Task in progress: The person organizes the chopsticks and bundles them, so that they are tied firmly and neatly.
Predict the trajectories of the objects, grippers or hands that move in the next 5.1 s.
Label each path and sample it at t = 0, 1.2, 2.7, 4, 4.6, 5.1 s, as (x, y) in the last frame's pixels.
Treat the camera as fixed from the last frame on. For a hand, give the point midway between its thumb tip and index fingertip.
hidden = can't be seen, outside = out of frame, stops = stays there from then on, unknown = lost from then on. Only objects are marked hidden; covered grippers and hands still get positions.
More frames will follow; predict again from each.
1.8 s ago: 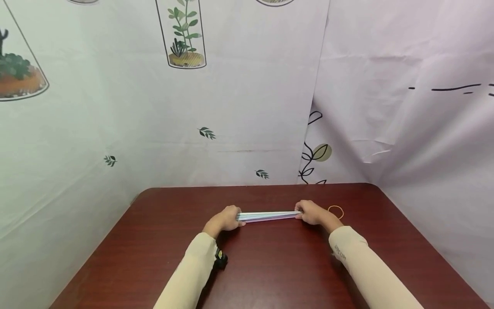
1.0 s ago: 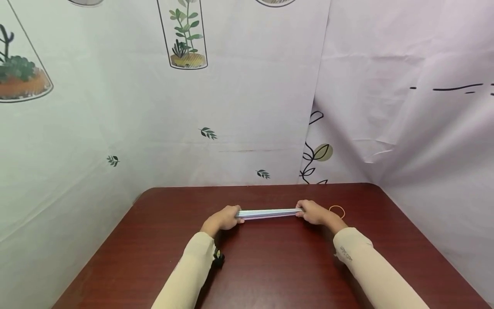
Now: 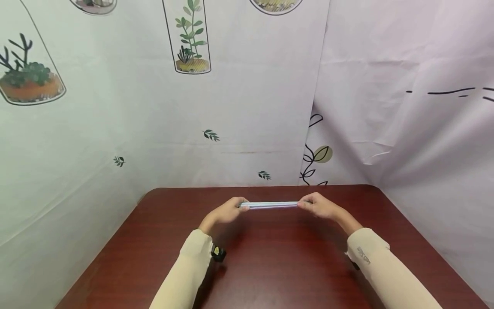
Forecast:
bundle of pastel chopsticks: (272, 204) (274, 202) (278, 197) (280, 190) stops
left hand: (246, 209) (247, 208) (254, 202) (264, 190) stops
right hand: (296, 209) (295, 203) (292, 199) (289, 193) stops

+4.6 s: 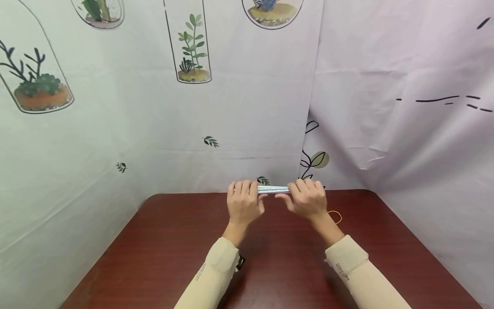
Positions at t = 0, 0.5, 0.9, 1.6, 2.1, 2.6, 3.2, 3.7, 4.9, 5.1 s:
yellow rubber band: (334, 217) (334, 217) (334, 217) (334, 217) (334, 217) (334, 217) (334, 217) (334, 217) (335, 204) (334, 188)
right hand: (283, 193) (284, 193) (282, 190) (286, 192) (286, 188) (291, 187) (306, 174) (309, 172) (336, 192) (331, 183)

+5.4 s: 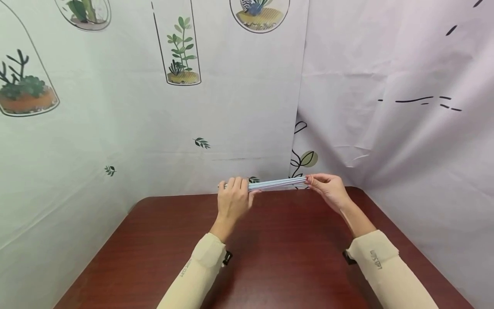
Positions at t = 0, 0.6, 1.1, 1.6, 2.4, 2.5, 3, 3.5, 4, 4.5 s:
yellow rubber band: (311, 180) (294, 182) (293, 184) (296, 180) (289, 184) (291, 185) (287, 187) (287, 196) (293, 183) (294, 187)
right hand: (306, 179) (289, 182) (289, 184) (295, 180) (283, 187) (284, 189) (282, 188) (279, 197) (293, 180) (295, 184)

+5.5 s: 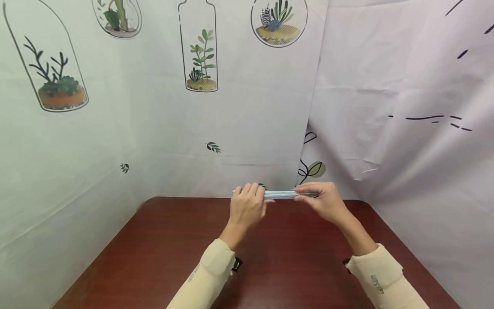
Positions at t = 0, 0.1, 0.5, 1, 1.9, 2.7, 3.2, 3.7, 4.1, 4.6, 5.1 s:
bundle of pastel chopsticks: (278, 195) (278, 195) (285, 196) (291, 199) (288, 195) (286, 194) (286, 196) (283, 200) (285, 199) (280, 204) (275, 205)
yellow rubber band: (296, 194) (299, 195) (298, 197) (291, 199) (290, 195) (289, 194) (288, 196) (287, 200) (288, 199) (284, 204) (278, 205)
left hand: (263, 198) (263, 197) (270, 199) (272, 199) (270, 197) (267, 197) (265, 198) (263, 198) (260, 201) (256, 206) (250, 206)
right hand: (294, 198) (297, 196) (290, 200) (289, 202) (294, 199) (304, 193) (301, 195) (299, 197) (301, 198) (297, 209) (293, 211)

